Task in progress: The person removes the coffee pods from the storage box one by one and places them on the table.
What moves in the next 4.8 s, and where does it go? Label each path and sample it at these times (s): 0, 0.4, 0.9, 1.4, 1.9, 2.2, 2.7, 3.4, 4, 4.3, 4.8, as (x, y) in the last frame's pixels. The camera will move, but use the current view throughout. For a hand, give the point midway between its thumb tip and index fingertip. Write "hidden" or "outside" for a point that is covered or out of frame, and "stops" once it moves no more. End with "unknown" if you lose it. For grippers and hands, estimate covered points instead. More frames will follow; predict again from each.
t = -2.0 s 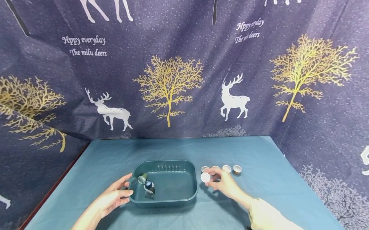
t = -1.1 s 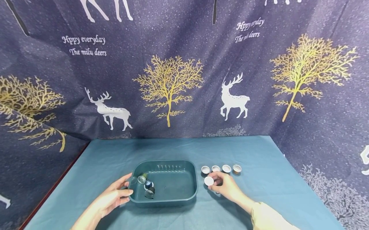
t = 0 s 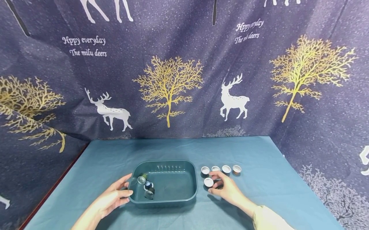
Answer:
right hand: (208, 184) (210, 180) (209, 173) (198, 162) (184, 158) (176, 160) (161, 162) (148, 168) (140, 179) (140, 181) (140, 184)

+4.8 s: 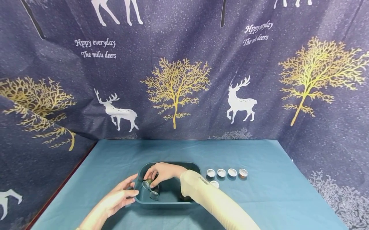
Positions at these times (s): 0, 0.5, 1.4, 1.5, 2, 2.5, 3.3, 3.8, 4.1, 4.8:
green coffee pod: (146, 184) (146, 185) (146, 181) (147, 178) (148, 175) (159, 172) (178, 173) (191, 172) (199, 172) (219, 179)
right hand: (146, 185) (146, 187) (146, 183) (145, 181) (146, 177) (157, 175) (176, 176) (190, 174) (197, 173) (218, 180)

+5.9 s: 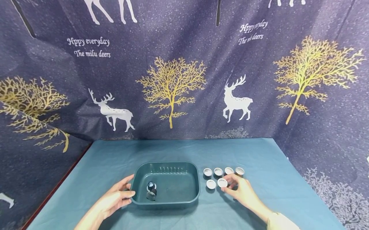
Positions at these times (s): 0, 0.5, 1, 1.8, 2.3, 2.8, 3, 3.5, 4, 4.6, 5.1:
right hand: (222, 186) (221, 186) (222, 187) (223, 184) (225, 181) (224, 170) (221, 166) (209, 162) (195, 161) (177, 158) (162, 157)

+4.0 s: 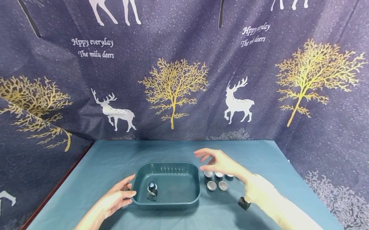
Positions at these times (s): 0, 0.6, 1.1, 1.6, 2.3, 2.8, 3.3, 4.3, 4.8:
blue coffee pod: (152, 187) (152, 187) (152, 187) (152, 187) (152, 187) (152, 186) (152, 186) (154, 175) (161, 176)
right hand: (196, 162) (178, 159) (164, 157) (154, 164) (148, 182) (149, 187) (149, 188) (152, 176) (159, 177)

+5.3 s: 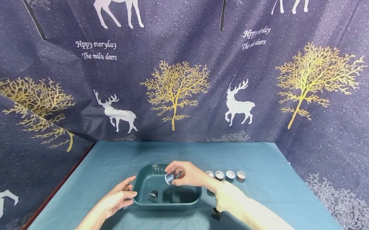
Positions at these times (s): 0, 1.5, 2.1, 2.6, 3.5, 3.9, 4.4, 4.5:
blue coffee pod: (170, 178) (187, 179) (192, 180) (199, 179) (215, 177) (224, 178) (232, 180) (234, 181)
right hand: (167, 178) (184, 180) (190, 182) (197, 181) (214, 179) (222, 180) (231, 182) (231, 183)

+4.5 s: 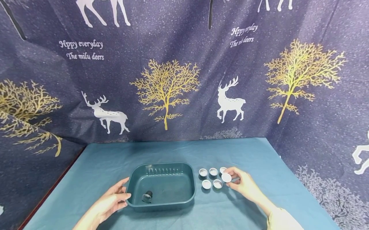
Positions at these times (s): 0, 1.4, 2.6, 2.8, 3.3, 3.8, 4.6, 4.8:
right hand: (225, 180) (228, 185) (228, 186) (228, 186) (229, 184) (230, 182) (220, 166) (215, 163)

